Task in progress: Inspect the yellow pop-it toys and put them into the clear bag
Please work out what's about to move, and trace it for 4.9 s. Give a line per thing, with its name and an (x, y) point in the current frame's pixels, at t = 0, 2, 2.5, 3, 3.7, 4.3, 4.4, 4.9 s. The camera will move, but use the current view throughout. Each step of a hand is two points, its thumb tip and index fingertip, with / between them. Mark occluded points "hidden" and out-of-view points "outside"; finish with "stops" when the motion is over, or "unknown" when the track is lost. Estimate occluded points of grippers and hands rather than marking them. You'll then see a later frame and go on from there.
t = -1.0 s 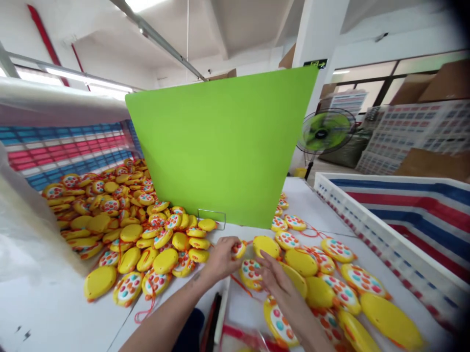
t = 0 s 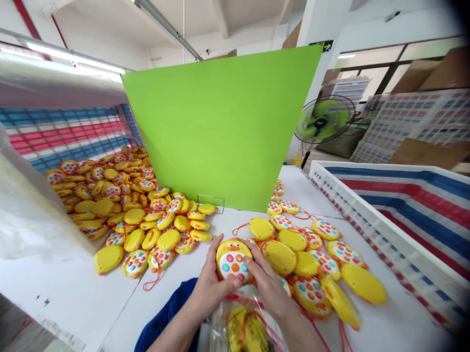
yellow pop-it toy: (234, 261) (270, 281) hidden hidden hidden hidden hidden hidden
yellow pop-it toy: (207, 208) (207, 208) (212, 206) (230, 221) (231, 263) stops
right hand: (246, 254)/(238, 240) (264, 249)/(266, 225) (252, 254)/(247, 234) (250, 250)/(251, 229) (238, 267)/(237, 239) (243, 255)/(235, 239) stops

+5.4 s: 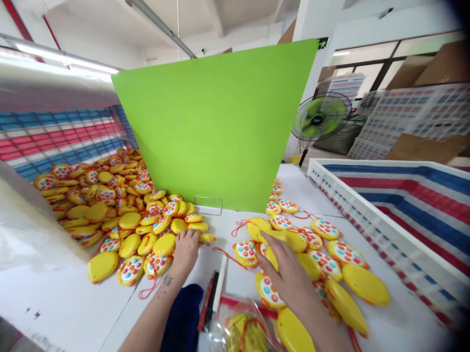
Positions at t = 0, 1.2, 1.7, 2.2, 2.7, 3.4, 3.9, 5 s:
yellow pop-it toy: (203, 238) (235, 271) (268, 251) (277, 257) (279, 265) stops
yellow pop-it toy: (198, 227) (198, 227) (198, 227) (203, 228) (238, 270) (242, 274) (236, 289) (211, 295)
left hand: (202, 241)/(206, 235) (235, 276)/(223, 240) (212, 250)/(212, 237) (200, 236)/(208, 227) (234, 255)/(235, 244) (247, 289)/(233, 240) (238, 277)/(233, 242) (225, 285)/(219, 246)

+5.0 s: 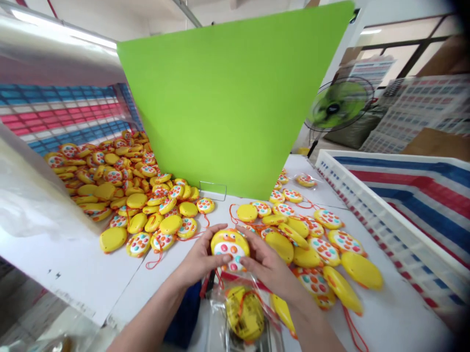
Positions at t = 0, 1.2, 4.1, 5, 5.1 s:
yellow pop-it toy: (230, 250) (156, 272) hidden hidden hidden
yellow pop-it toy: (113, 239) (113, 239) (145, 247) (204, 269) (207, 268)
left hand: (229, 259)/(224, 226) (167, 270)/(162, 258) (143, 244)/(144, 236) (203, 262)/(207, 252) (204, 260)/(209, 250)
right hand: (241, 258)/(236, 231) (198, 273)/(196, 267) (220, 261)/(218, 247) (216, 272)/(215, 253) (218, 268)/(219, 249)

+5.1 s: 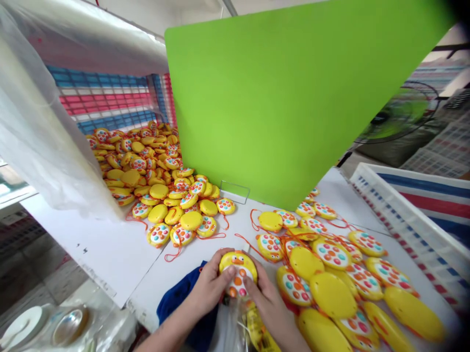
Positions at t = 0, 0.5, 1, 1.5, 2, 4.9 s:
yellow pop-it toy: (238, 274) (298, 261) hidden hidden hidden hidden
yellow pop-it toy: (191, 220) (188, 224) (251, 272) (250, 278) (244, 275) hidden
yellow pop-it toy: (206, 226) (206, 226) (206, 226) (206, 226) (206, 226) (248, 273)
left hand: (233, 263)/(236, 254) (199, 226)/(200, 214) (250, 275)/(246, 245) (265, 323)/(241, 245) (242, 264)/(240, 250) (262, 301)/(241, 242)
right hand: (247, 274)/(244, 254) (285, 265)/(290, 246) (264, 269)/(256, 251) (256, 272)/(251, 254) (256, 276)/(251, 251) (266, 269)/(261, 248)

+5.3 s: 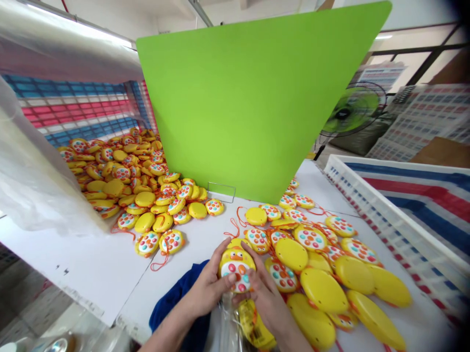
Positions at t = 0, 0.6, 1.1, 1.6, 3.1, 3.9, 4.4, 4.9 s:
yellow pop-it toy: (237, 270) (295, 235) (316, 251) (316, 251) hidden hidden hidden hidden
yellow pop-it toy: (214, 207) (215, 206) (221, 224) (244, 262) (289, 239) (309, 260) stops
yellow pop-it toy: (198, 210) (198, 210) (198, 210) (198, 210) (198, 210) (239, 268) stops
left hand: (236, 275)/(229, 240) (219, 218)/(219, 203) (227, 234)/(222, 217) (246, 279)/(231, 239) (220, 247)/(217, 225) (229, 255)/(233, 245) (238, 261)/(236, 244) (253, 289)/(232, 239)

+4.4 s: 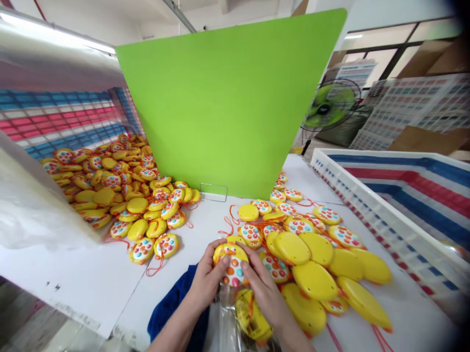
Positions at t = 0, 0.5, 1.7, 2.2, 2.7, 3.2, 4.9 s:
yellow pop-it toy: (231, 264) (232, 263) (284, 223) stops
yellow pop-it toy: (166, 245) (166, 245) (208, 248) (233, 267) (233, 269) (227, 273) (250, 232)
yellow pop-it toy: (142, 250) (142, 250) (142, 250) (142, 250) (142, 250) (142, 250) (228, 264)
left hand: (229, 257)/(227, 242) (244, 282)/(224, 237) (211, 259)/(213, 242) (243, 285)/(223, 241) (223, 264)/(222, 241) (221, 261)/(225, 251) (233, 283)/(217, 238)

